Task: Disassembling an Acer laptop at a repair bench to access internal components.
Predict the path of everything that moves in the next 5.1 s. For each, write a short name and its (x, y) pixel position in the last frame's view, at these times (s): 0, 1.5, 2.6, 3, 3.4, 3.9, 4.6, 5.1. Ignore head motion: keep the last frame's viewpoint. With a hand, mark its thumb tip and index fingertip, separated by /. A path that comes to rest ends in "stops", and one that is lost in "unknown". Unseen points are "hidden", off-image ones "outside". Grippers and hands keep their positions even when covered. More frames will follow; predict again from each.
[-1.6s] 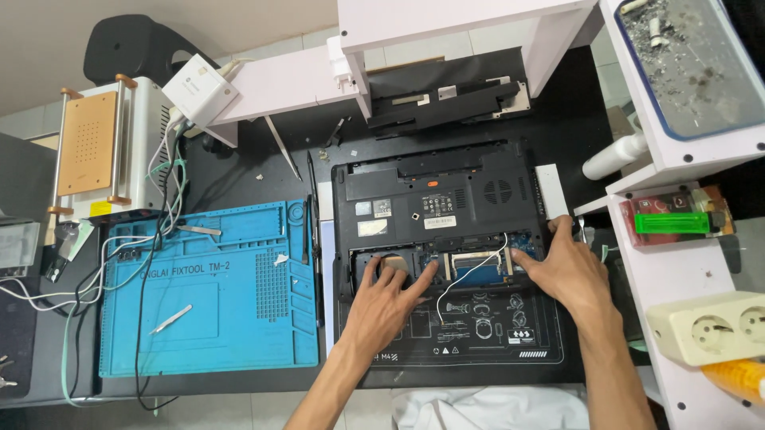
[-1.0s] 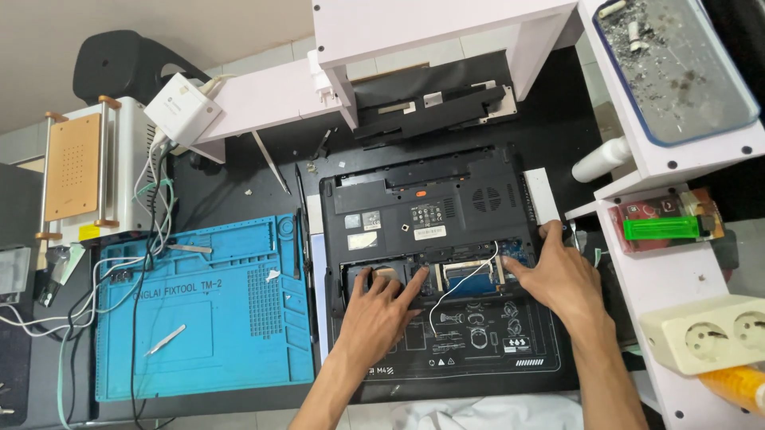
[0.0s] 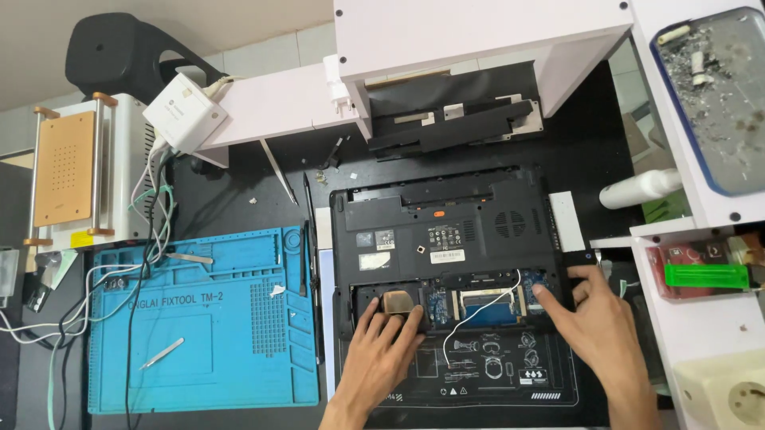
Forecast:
black Acer laptop: (442, 247) (445, 252) (448, 249) (444, 253) (445, 255) (447, 255) (444, 254) (462, 289)
left hand: (419, 340)/(420, 306) (553, 352)/(542, 310) (519, 339)/(537, 311) (378, 283)/(338, 265) (363, 272)/(329, 263) (363, 280)/(322, 265) (359, 284)/(319, 272) (333, 316)/(287, 300)
right hand: (540, 292)/(576, 277) (571, 252)/(571, 280) (561, 255)/(575, 257) (539, 258)/(564, 243) (537, 256)/(568, 247) (559, 255)/(573, 248) (557, 258)/(575, 247) (643, 306)/(666, 252)

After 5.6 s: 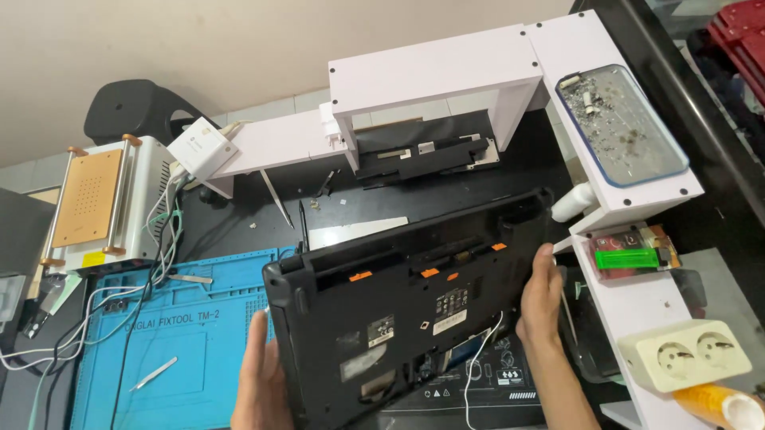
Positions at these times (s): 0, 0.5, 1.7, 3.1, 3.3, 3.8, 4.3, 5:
black Acer laptop: (412, 308) (384, 302) (500, 288) (429, 287) (430, 285) stops
left hand: (272, 368)/(263, 320) (334, 416)/(364, 323) (316, 311)/(347, 292) (323, 239)/(332, 244) (327, 234)/(330, 237) (349, 242)/(320, 234) (447, 367)/(440, 306) (452, 367)/(447, 327)
right hand: (549, 250)/(535, 248) (450, 272)/(448, 275) (470, 271)/(439, 267) (510, 269)/(522, 238) (512, 266)/(524, 236) (518, 264)/(522, 234) (512, 297)/(523, 267) (518, 319)/(537, 294)

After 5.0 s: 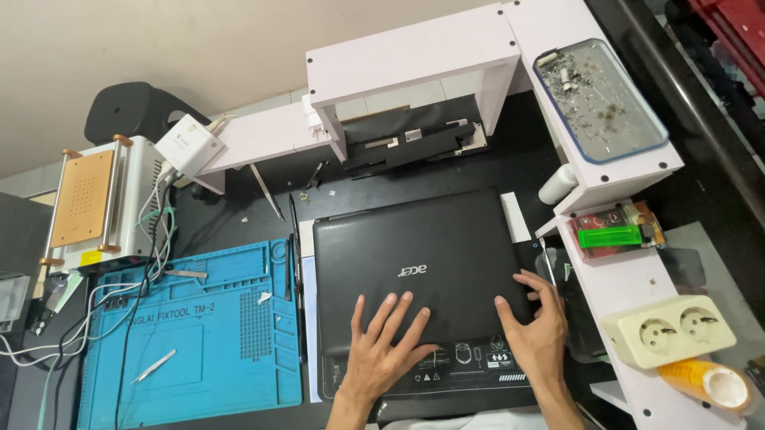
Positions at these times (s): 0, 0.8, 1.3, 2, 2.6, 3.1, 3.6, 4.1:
black Acer laptop: (416, 270) (419, 269) (418, 269) (421, 267) (419, 261) (416, 229) (413, 219) (413, 217)
left hand: (435, 353)/(426, 313) (455, 342)/(459, 340) (454, 351)/(455, 349) (440, 325)/(444, 325) (435, 230)/(409, 222) (413, 143)/(394, 141) (393, 110)/(387, 94) (390, 112)/(384, 73)
right hand: (500, 302)/(518, 276) (465, 368)/(462, 355) (463, 356)/(459, 337) (438, 310)/(441, 294) (436, 302)/(439, 297) stops

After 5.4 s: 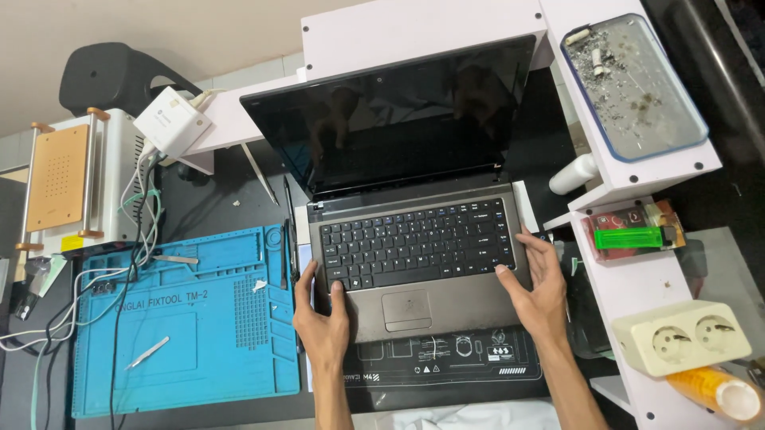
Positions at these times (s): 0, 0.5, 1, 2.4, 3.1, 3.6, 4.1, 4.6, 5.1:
left hand: (336, 284)/(312, 262) (336, 285)/(311, 263) (338, 289)/(309, 265) (326, 221)/(314, 199) (326, 227)/(309, 201) (331, 226)/(312, 203) (333, 237)/(315, 208) (337, 243)/(318, 214) (339, 259)/(320, 229)
right hand: (498, 271)/(519, 238) (507, 273)/(527, 240) (500, 274)/(518, 239) (476, 219)/(504, 180) (480, 226)/(501, 190) (474, 189)/(502, 146) (363, 115)/(362, 51) (372, 122)/(365, 76) (372, 134)/(365, 87)

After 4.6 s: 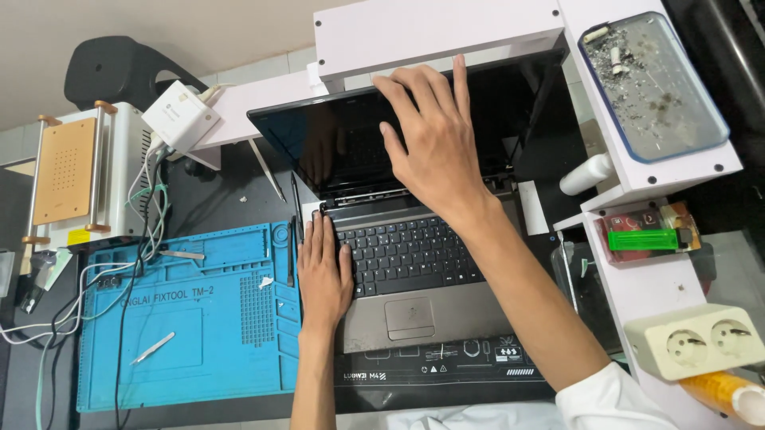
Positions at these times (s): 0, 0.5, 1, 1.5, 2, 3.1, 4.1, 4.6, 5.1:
black Acer laptop: (412, 213) (410, 216) (408, 232) (410, 251) (409, 251) (414, 228) (416, 206) (417, 203) (419, 196)
left hand: (344, 247)/(325, 218) (345, 264)/(327, 232) (345, 268)/(326, 237) (344, 267)/(326, 236) (349, 264)/(329, 232) (349, 230)/(334, 206) stops
right hand: (385, 127)/(380, 81) (385, 139)/(380, 92) (392, 189)/(385, 146) (408, 228)/(395, 210) (414, 222)/(397, 207) (404, 160)/(391, 147) (395, 96)/(388, 86) (395, 81)/(389, 71) (394, 61)/(391, 52)

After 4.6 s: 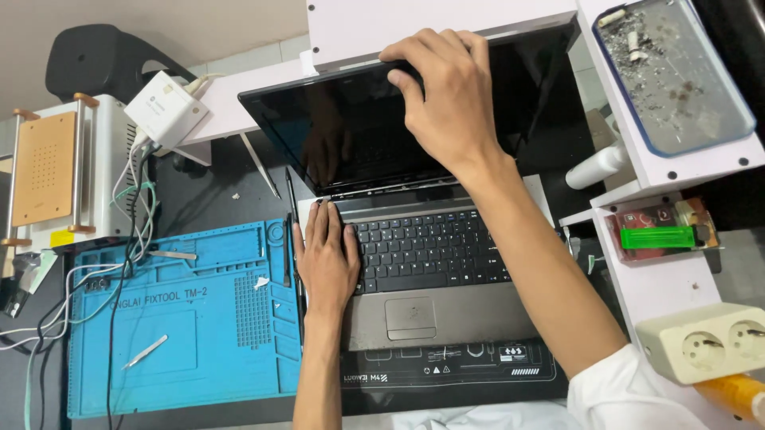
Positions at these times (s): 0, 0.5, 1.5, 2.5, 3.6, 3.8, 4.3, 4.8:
left hand: (348, 225)/(330, 200) (347, 224)/(330, 199) (352, 222)/(338, 196) (315, 213)/(309, 220) (326, 198)/(315, 200) (327, 199)/(314, 199) (325, 201)/(315, 191) (324, 212)/(317, 210)
right hand: (396, 70)/(389, 60) (394, 48)/(391, 38) (397, 37)/(401, 22) (392, 82)/(402, 53) (392, 87)/(402, 64) stops

